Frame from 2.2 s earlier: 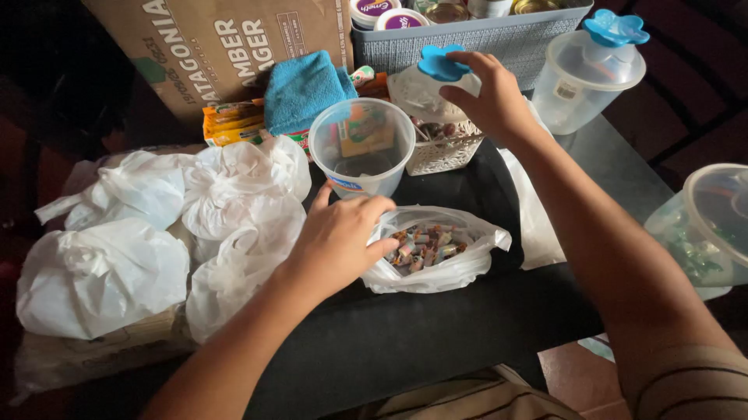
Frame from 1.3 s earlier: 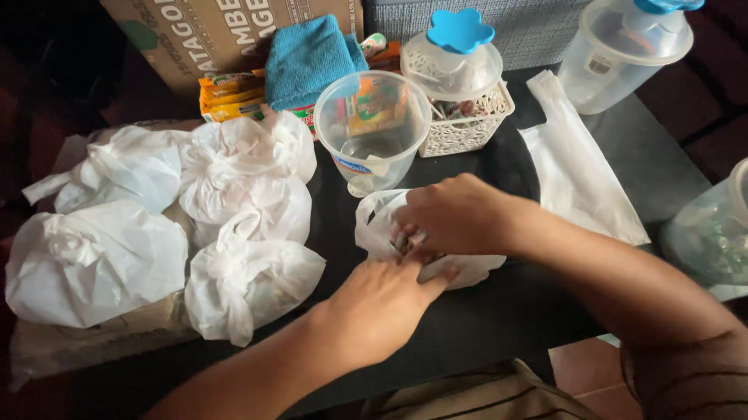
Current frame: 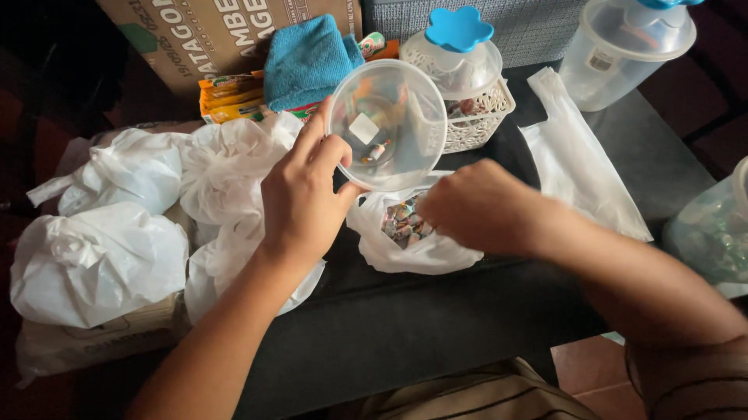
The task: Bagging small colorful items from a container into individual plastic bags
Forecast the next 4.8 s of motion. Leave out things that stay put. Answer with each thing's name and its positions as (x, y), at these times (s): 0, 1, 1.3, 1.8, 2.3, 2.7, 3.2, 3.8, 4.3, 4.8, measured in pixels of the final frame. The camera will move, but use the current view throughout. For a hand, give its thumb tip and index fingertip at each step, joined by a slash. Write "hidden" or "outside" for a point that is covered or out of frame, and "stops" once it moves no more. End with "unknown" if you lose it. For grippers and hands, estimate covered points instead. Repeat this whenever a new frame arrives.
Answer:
clear plastic tub: (386, 126) (382, 128) (383, 134) (391, 141) (389, 141) (390, 142) (389, 137) (389, 139) (383, 133) (385, 134)
right hand: (445, 210)/(449, 223) (444, 196)/(451, 197) (437, 192)/(445, 193) (422, 216)/(427, 216) (423, 172)/(413, 152) (415, 162)/(404, 150) (438, 215)/(433, 226) (432, 191)/(449, 199) (421, 207)/(413, 209) (430, 215)/(403, 207)

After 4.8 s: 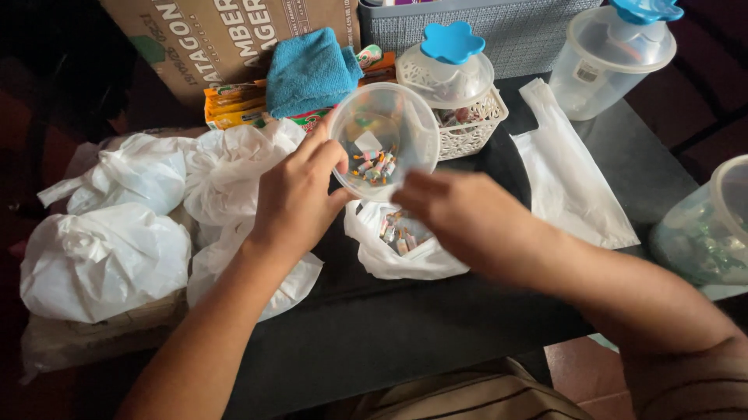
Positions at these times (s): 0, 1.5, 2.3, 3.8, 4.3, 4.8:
right hand: (424, 218)/(398, 211) (427, 216)/(421, 233) (407, 236)/(397, 229) (437, 215)/(427, 230) (408, 175)/(414, 177) (447, 232)/(430, 227)

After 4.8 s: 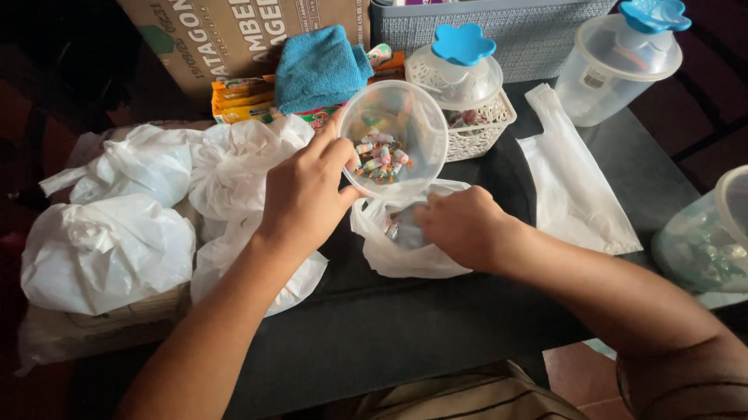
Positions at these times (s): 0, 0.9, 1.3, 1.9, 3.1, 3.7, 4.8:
clear plastic tub: (390, 140) (392, 138) (392, 139) (390, 137) (392, 138) (376, 135) (409, 117)
white plastic bag: (404, 238) (404, 238) (404, 238) (404, 238) (409, 232) (435, 232) (522, 160)
left hand: (353, 194)/(341, 171) (359, 195)/(344, 168) (359, 195)/(344, 168) (361, 192)/(344, 169) (352, 192)/(343, 168) (373, 166)/(340, 128) (486, 236)/(477, 217)
right hand: (450, 232)/(433, 227) (411, 229)/(408, 223) (410, 232)/(412, 229) (405, 164)/(406, 150) (396, 288)/(399, 284) (443, 292)/(453, 255) (528, 184)/(525, 161)

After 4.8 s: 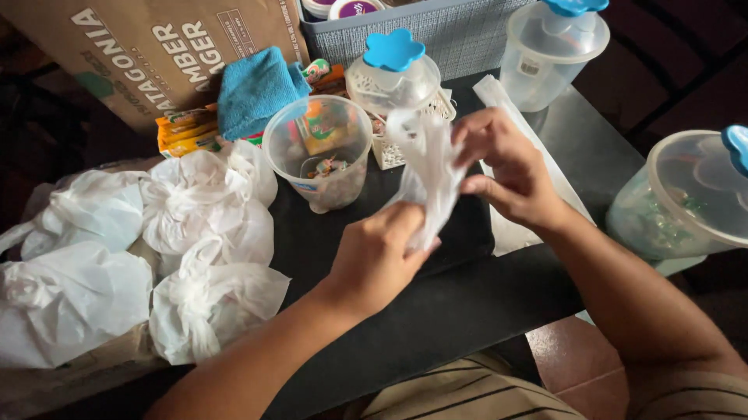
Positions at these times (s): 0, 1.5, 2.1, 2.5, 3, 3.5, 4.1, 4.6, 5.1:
white plastic bag: (425, 175) (422, 247) (456, 181) (431, 218) (396, 232) (445, 236) (444, 234) (458, 222) (432, 223)
left hand: (436, 241)/(423, 224) (252, 176)/(227, 196) (293, 164)/(289, 95) (370, 241)/(415, 208) (366, 192)/(389, 173) (368, 177)/(378, 152) (329, 177)/(326, 187) (332, 249)/(335, 258) (313, 219)/(291, 234)
right hand: (460, 188)/(456, 165) (532, 171)/(540, 175) (536, 92)/(519, 105) (458, 141)/(459, 168) (453, 238)/(435, 187) (505, 183)/(515, 183) (527, 124)/(547, 147) (518, 116)/(514, 136) (530, 133)/(530, 158)

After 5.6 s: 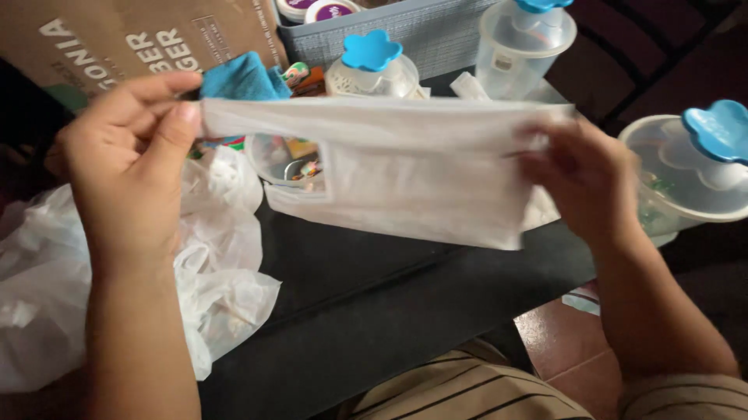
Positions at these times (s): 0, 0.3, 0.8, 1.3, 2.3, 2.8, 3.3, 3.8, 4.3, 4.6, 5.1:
white plastic bag: (409, 169) (521, 123) (523, 155) (510, 147) (503, 141) (514, 177) (495, 148) stops
white bag of orange candies: (170, 192) (170, 192) (170, 192) (170, 192) (170, 192) (170, 192) (170, 192) (193, 187) (175, 182) (315, 238) (384, 240)
left hand: (195, 106)/(193, 78) (266, 132)/(273, 116) (504, 216)/(531, 199) (491, 193)/(492, 193) (556, 190)/(519, 141) (493, 113)/(458, 91) (442, 235)/(434, 191) (161, 209)/(184, 202) (125, 146)/(98, 151) (273, 182)/(263, 190) (382, 200)/(378, 183)
right hand: (523, 159)/(528, 134) (577, 206)/(588, 166) (543, 238)/(558, 187) (491, 236)/(493, 223) (494, 275)/(484, 245) (499, 282)/(486, 247) (504, 262)/(493, 239) (413, 255)/(402, 241) (384, 217)/(383, 210) (392, 209)/(390, 204) (386, 222)/(401, 214)

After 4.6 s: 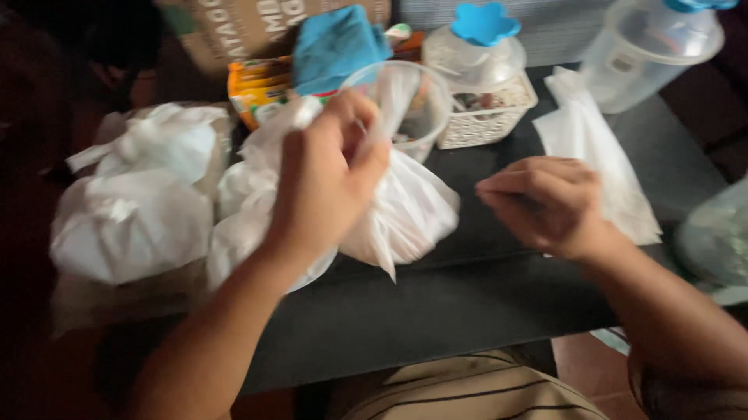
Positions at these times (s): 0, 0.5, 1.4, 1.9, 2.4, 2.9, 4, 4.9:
white bag of orange candies: (397, 208) (458, 226) (468, 229) (470, 215) (487, 213) (521, 205) (468, 219) (437, 222)
left hand: (378, 141)/(371, 147) (472, 184)/(469, 166) (456, 213)/(456, 201) (462, 180)/(469, 182) (421, 173)/(426, 156) (498, 206)/(533, 188) (444, 218)/(429, 227) (413, 255)/(412, 195)
right hand: (485, 195)/(486, 189) (470, 208)/(487, 203) (477, 210)/(482, 208) (548, 178)/(536, 184) (568, 181)/(561, 177) (578, 165)/(559, 173) (497, 235)/(546, 235) (468, 235)/(477, 201)

